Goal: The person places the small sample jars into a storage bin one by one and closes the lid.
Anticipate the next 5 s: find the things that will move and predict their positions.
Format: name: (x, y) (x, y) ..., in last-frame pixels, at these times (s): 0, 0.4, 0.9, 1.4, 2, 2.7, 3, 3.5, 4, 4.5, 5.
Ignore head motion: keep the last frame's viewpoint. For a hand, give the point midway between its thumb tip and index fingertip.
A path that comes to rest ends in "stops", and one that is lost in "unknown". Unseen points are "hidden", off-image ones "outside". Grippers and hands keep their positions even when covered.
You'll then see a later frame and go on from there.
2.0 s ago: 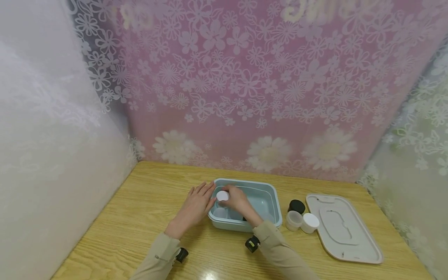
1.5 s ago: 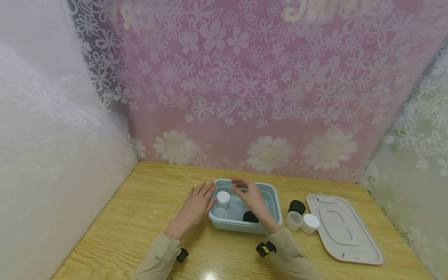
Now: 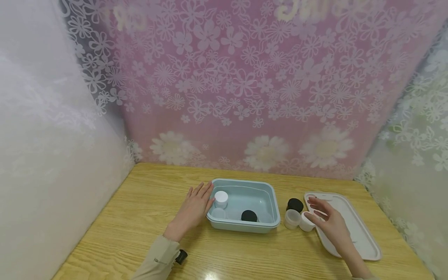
small white jar: (307, 222) (308, 221) (311, 217) (308, 202) (284, 193) (248, 190) (241, 192) (237, 200) stops
right hand: (310, 204) (312, 216) (314, 214) (313, 198) (288, 189) (253, 186) (246, 190) (240, 198) (240, 194) (253, 186) (276, 195)

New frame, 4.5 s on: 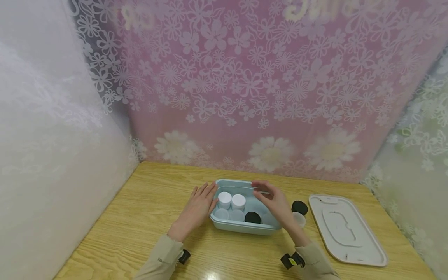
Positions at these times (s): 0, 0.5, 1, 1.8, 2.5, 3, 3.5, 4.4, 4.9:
small translucent jar: (300, 220) (300, 220) (300, 220) (292, 223) (296, 215) (295, 203) (278, 193) (254, 201) (251, 203)
right hand: (257, 187) (280, 197) (301, 206) (298, 217) (300, 213) (299, 199) (282, 190) (258, 200) (256, 200)

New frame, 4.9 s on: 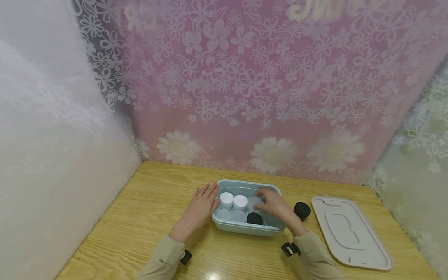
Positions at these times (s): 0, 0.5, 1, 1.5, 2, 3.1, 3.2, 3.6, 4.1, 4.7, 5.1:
small black jar: (302, 211) (302, 211) (302, 211) (302, 211) (302, 211) (282, 190) (278, 190) (273, 195) (272, 197) (269, 201) (267, 204)
right hand: (258, 201) (262, 192) (284, 189) (305, 195) (306, 205) (287, 186) (283, 187) (277, 191) (276, 195) (272, 201) (273, 203)

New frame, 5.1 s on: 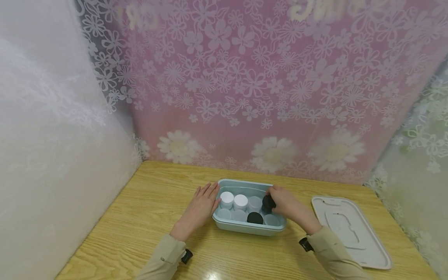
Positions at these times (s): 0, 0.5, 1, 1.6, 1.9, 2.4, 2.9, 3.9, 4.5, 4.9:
white plastic bin lid: (349, 231) (349, 231) (349, 231) (349, 231) (349, 231) (349, 231) (349, 231) (349, 231) (354, 224) (354, 215)
right hand: (273, 203) (270, 204) (271, 194) (298, 197) (321, 199) (357, 203) (374, 217) unknown

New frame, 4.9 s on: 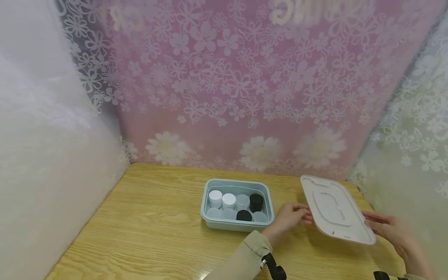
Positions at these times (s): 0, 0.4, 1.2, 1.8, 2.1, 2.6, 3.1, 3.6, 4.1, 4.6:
white plastic bin lid: (335, 208) (321, 201) (289, 192) (278, 189) (273, 186) (255, 175) (255, 174) (259, 174) (264, 185) (259, 195)
left hand: (313, 208) (297, 196) (268, 189) (258, 188) (252, 186) (241, 181) (244, 186) (245, 184) (225, 178) (226, 183)

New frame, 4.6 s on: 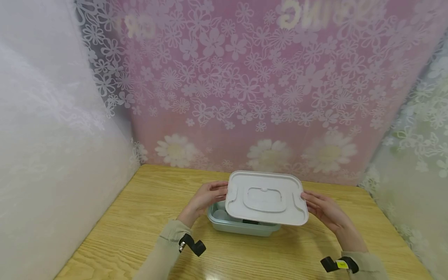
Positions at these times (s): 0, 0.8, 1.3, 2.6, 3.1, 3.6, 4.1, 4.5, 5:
white plastic bin lid: (266, 198) (259, 185) (260, 179) (253, 188) (248, 191) (247, 196) (245, 200) stops
left hand: (233, 186) (228, 177) (221, 179) (222, 183) (218, 184) (218, 188) (216, 192) (215, 194) (215, 196)
right hand: (306, 192) (297, 185) (297, 183) (293, 194) (292, 188) (287, 195) (283, 198) (281, 200) (281, 203)

